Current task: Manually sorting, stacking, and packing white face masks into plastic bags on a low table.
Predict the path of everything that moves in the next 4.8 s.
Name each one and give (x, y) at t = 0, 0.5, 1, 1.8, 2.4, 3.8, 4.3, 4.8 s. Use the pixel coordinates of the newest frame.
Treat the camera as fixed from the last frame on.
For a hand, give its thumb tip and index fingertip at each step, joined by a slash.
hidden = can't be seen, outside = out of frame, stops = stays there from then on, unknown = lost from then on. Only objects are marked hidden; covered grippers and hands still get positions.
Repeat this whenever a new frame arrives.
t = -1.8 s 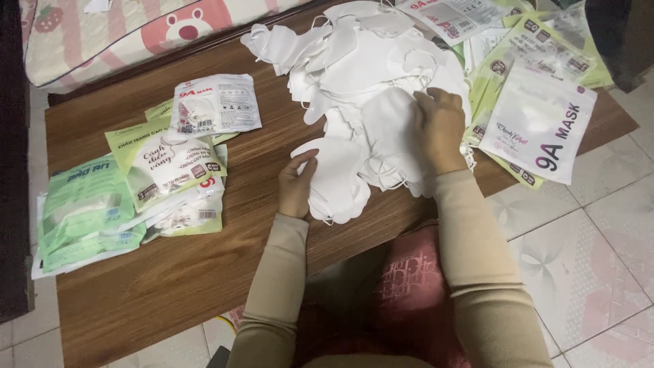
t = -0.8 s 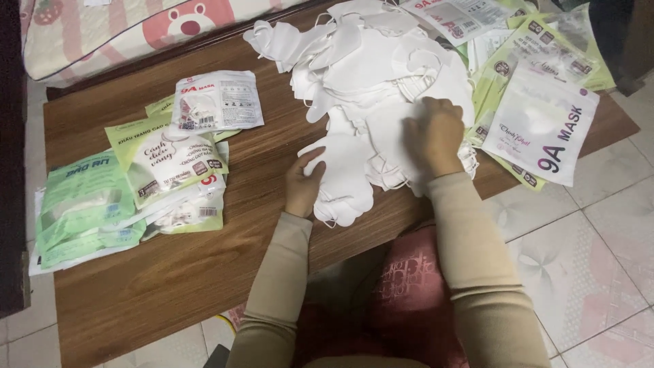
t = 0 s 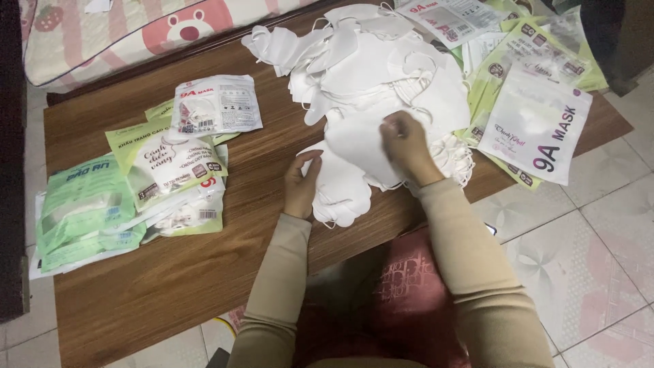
thick bunch of white masks: hidden hidden hidden hidden (425, 101) (401, 108) (394, 106) (393, 105)
white face mask: (363, 141) (348, 154) (337, 169) hidden hidden hidden hidden hidden
white face mask: hidden hidden (392, 132) (381, 139) (341, 168) hidden hidden hidden
left hand: (319, 160)/(322, 153) (312, 154)/(312, 140) (324, 167)/(328, 156) (323, 166)/(326, 153) (326, 165)/(318, 153) stops
right hand: (381, 129)/(381, 123) (370, 134)/(368, 132) (401, 127)/(413, 108) (403, 114)/(405, 107) (374, 103)/(369, 88) (436, 69)/(441, 69) (391, 142)/(392, 102) (386, 132)/(390, 106)

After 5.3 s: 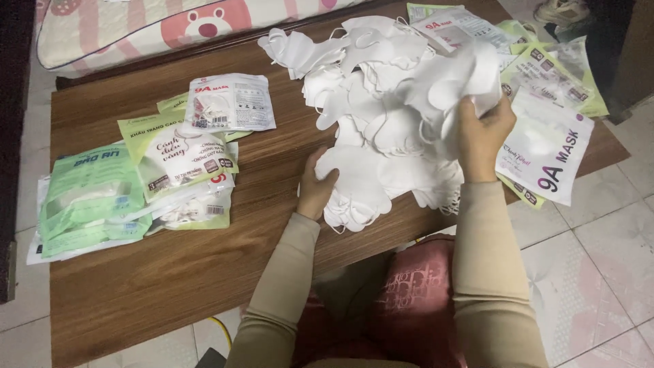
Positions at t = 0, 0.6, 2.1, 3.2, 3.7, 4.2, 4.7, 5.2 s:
thick bunch of white masks: (452, 85) (430, 120) stops
white face mask: hidden hidden (389, 160) (350, 170) (352, 177) hidden hidden hidden
white face mask: hidden hidden hidden hidden (425, 118) (358, 154) (352, 175) hidden
left hand: (338, 170)/(326, 149) (336, 171)/(338, 161) (332, 166)/(335, 165) (329, 163)/(333, 165) (335, 169)/(324, 152) (320, 153)/(337, 158) (334, 169)/(320, 147) (333, 166)/(336, 161)
right hand: (468, 102)/(481, 85) (450, 134)/(449, 93) (390, 145)/(391, 130) (352, 191)/(351, 185) (413, 148)/(414, 137) (364, 187)/(366, 177) (402, 151)/(406, 140) (403, 148)/(405, 141)

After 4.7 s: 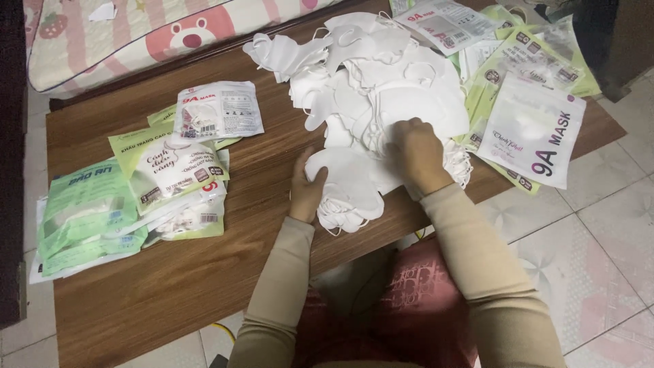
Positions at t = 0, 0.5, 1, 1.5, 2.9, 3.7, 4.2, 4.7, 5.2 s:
stack of white masks: (346, 189) (347, 190) (336, 190) (347, 190) (348, 190) (336, 191) (342, 179) (351, 180) (286, 152)
white face mask: (414, 110) (408, 113) (346, 168) (346, 173) hidden hidden hidden hidden hidden
white face mask: hidden hidden hidden hidden (412, 113) (346, 167) (338, 161) hidden hidden
left hand: (327, 169)/(312, 148) (325, 166)/(328, 161) (320, 167)/(322, 165) (327, 173)/(330, 162) (326, 168)/(325, 165) (312, 162)/(320, 168) (314, 157)/(303, 145) (351, 173)/(348, 171) (306, 155)/(285, 151)
right hand: (394, 147)/(397, 135) (393, 143)/(395, 136) (339, 203)/(340, 195) (402, 145)/(403, 133) (396, 153)/(397, 142) (347, 199)/(349, 191) (390, 151)/(394, 140) (396, 134)/(393, 126) (366, 139)/(360, 134)

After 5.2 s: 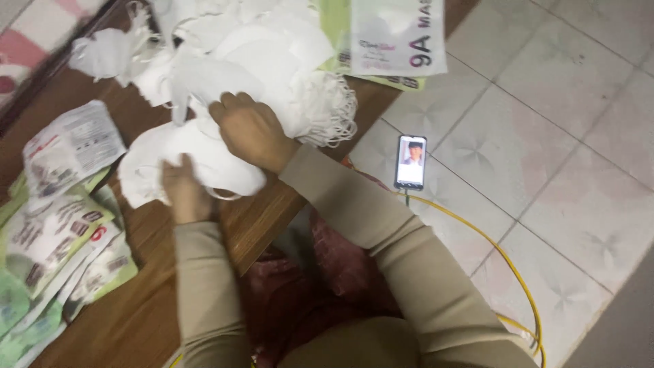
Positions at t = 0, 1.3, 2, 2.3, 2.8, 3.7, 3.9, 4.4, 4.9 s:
stack of white masks: (163, 164) (140, 173) stops
stack of white masks: (230, 164) (229, 172) (223, 172) (230, 172) (232, 170) (229, 174) (230, 172) (227, 189) (239, 192)
white face mask: hidden (267, 60) (234, 151) (239, 157) hidden hidden hidden hidden hidden
white face mask: hidden hidden hidden hidden (251, 63) (253, 104) (239, 124) (228, 173) (252, 186)
left hand: (185, 159)/(166, 161) (209, 164)/(204, 154) (211, 165)/(204, 155) (217, 165)/(213, 151) (215, 164)/(213, 151) (211, 163)/(216, 153) (208, 159)/(209, 150) (211, 160)/(215, 152) (212, 160)/(218, 154)
right hand: (226, 118)/(219, 115) (276, 114)/(273, 105) (229, 192)/(234, 187) (247, 85)/(239, 64) (276, 60)/(280, 39) (254, 61)/(244, 53) (235, 119)/(228, 110) (210, 167)/(194, 138) (235, 181)/(215, 152)

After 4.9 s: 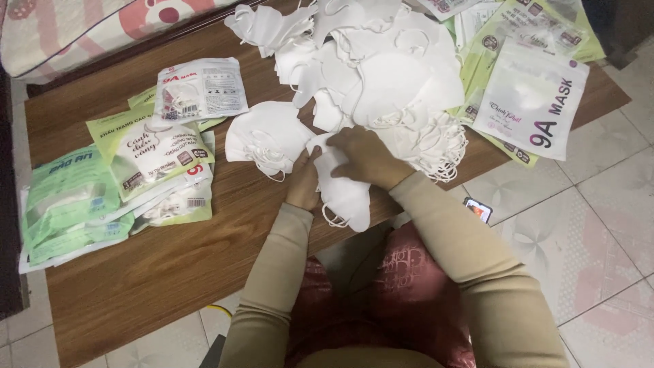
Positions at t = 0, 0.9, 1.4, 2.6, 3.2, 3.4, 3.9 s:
stack of white masks: (341, 184) (348, 176) (347, 174) (342, 177) (339, 166) stops
white face mask: (341, 184) (348, 167) hidden hidden hidden hidden hidden
white face mask: hidden (404, 78) (388, 85) (334, 149) (335, 153) hidden hidden
white face mask: hidden hidden hidden hidden (386, 83) (384, 84) (357, 87)
left hand: (315, 148)/(318, 145) (329, 154)/(326, 148) (326, 153)/(324, 147) (292, 140)/(308, 139) (328, 154)/(311, 142) (329, 156)/(315, 145) (310, 135)/(309, 140)
right hand: (336, 174)/(329, 143) (384, 106)/(380, 81) (420, 95)/(449, 66) (361, 153)/(364, 150) (398, 105)/(413, 80) (403, 110)/(421, 90) (401, 97)/(407, 96)

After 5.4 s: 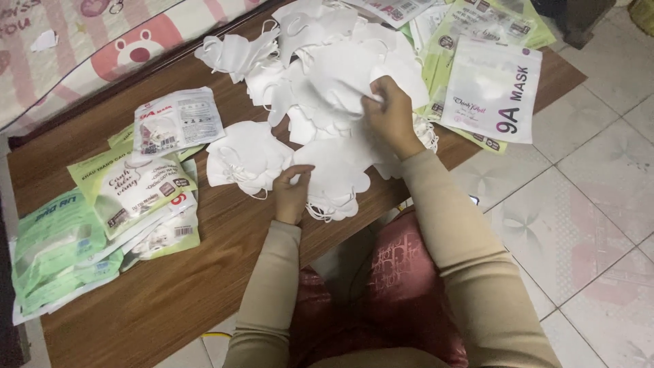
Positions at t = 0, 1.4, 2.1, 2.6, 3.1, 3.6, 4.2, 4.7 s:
white face mask: (342, 77) (331, 168) hidden hidden hidden hidden hidden hidden
white face mask: hidden (353, 88) (323, 161) (329, 168) hidden hidden hidden hidden
white face mask: hidden hidden hidden (362, 96) (330, 125) (333, 161) (337, 162) hidden
white face mask: hidden hidden hidden hidden hidden (361, 93) (343, 96) (327, 159)
left hand: (308, 172)/(312, 165) (306, 167)/(304, 164) (298, 164)/(300, 159) (306, 168)/(295, 152) (291, 157)/(304, 157) (300, 167)/(302, 165) stops
right hand: (365, 101)/(371, 91) (383, 96)/(384, 90) (345, 162)/(354, 145) (381, 113)/(397, 84) (367, 124)/(367, 118) (369, 135)/(371, 130) (377, 97)/(380, 95) (347, 116)/(343, 115)

